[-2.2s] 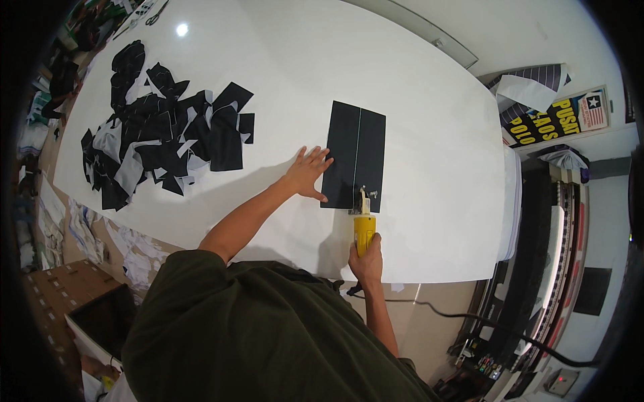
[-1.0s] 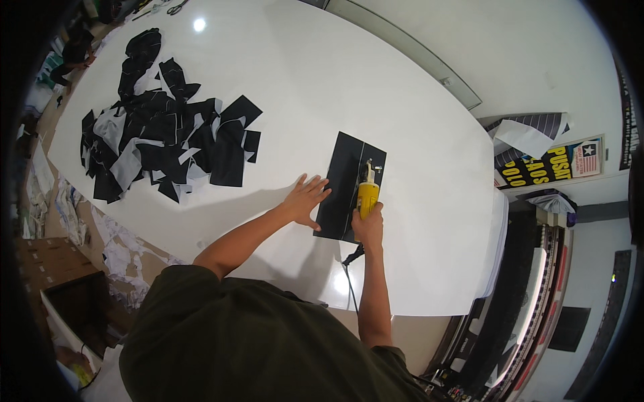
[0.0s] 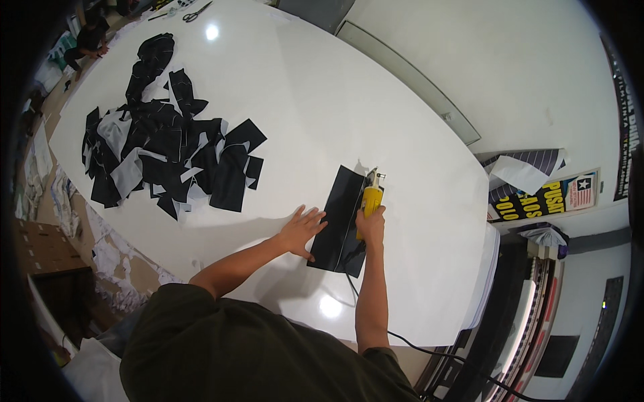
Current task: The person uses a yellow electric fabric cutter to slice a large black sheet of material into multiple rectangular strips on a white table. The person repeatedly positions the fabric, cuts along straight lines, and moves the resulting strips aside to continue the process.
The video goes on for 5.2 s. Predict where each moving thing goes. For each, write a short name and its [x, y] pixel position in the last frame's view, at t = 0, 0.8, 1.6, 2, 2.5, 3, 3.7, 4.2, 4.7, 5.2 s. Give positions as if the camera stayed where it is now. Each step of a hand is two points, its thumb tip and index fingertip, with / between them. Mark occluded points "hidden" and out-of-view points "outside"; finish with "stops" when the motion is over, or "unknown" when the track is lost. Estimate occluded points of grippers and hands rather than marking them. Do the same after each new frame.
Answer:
yellow electric fabric cutter: [372, 198] [403, 270] [380, 285] [382, 302] [381, 294] stops
small black fabric panel: [345, 220] [334, 215] [196, 156] [196, 156] [196, 156] hidden hidden hidden hidden hidden
long black fabric sheet with white lines: [156, 65] [156, 65] [158, 66] [168, 65] [186, 58] [267, 220] [329, 182] [356, 182] [324, 189] [453, 51]
left hand: [311, 260]/[325, 222] [319, 221]/[320, 220] [187, 93]/[175, 94] [189, 38]/[187, 42] outside [189, 130]/[190, 114] [339, 38]/[343, 15] [312, 211]/[310, 190] [254, 260]/[255, 257] outside
right hand: [360, 211]/[377, 210] [400, 266]/[407, 269] [379, 282]/[372, 285] [407, 279]/[421, 286] [204, 19]/outside [542, 324]/[553, 298] [417, 257]/[416, 254] [353, 244]/[347, 245] [350, 296]/[343, 283] [544, 87]/[549, 83]

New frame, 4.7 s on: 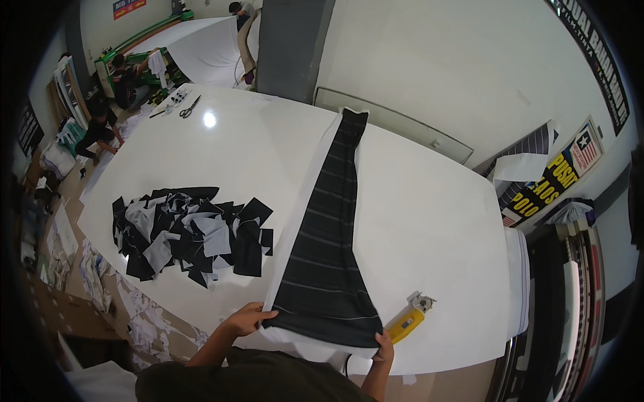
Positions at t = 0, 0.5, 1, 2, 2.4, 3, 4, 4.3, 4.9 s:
yellow electric fabric cutter: [408, 323] [408, 323] [408, 323] [408, 323] [408, 323] [408, 323] [407, 335] [405, 367] [365, 374]
long black fabric sheet with white lines: [325, 241] [396, 84] [350, 125] [385, 229] [398, 135] [342, 210] [329, 231] stops
left hand: [277, 312]/[278, 311] outside [282, 180]/[276, 183] [338, 191]/[335, 194] [357, 55]/[355, 51] [291, 270]/[284, 268] [310, 305]/[303, 270] [301, 323]/[294, 287] [301, 329]/[294, 291]
right hand: [373, 331]/[366, 321] [482, 72]/[487, 66] [372, 217]/[373, 225] [444, 216]/[439, 214] [501, 60]/[497, 53] [392, 296]/[391, 298] [412, 331]/[401, 332] [399, 371]/[398, 367] [354, 386]/[371, 381]

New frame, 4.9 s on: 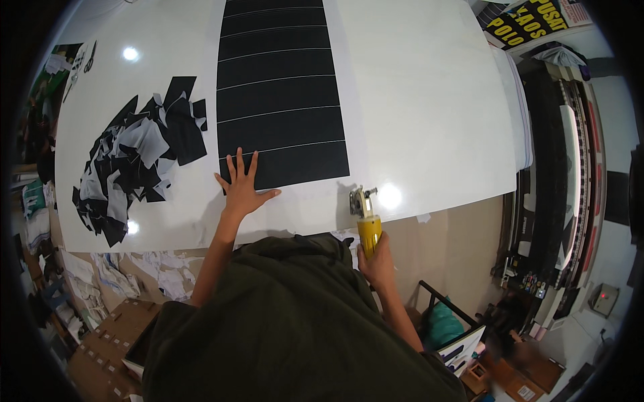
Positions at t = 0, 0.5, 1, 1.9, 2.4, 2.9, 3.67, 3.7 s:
yellow electric fabric cutter: [368, 229] [360, 200] [351, 156] [328, 56] [322, 13] outside outside outside
right hand: [361, 247]/[378, 236] [359, 221]/[376, 210] [359, 184]/[375, 173] [348, 95]/[365, 88] [340, 50]/[357, 45] [333, 15]/[349, 10] outside outside

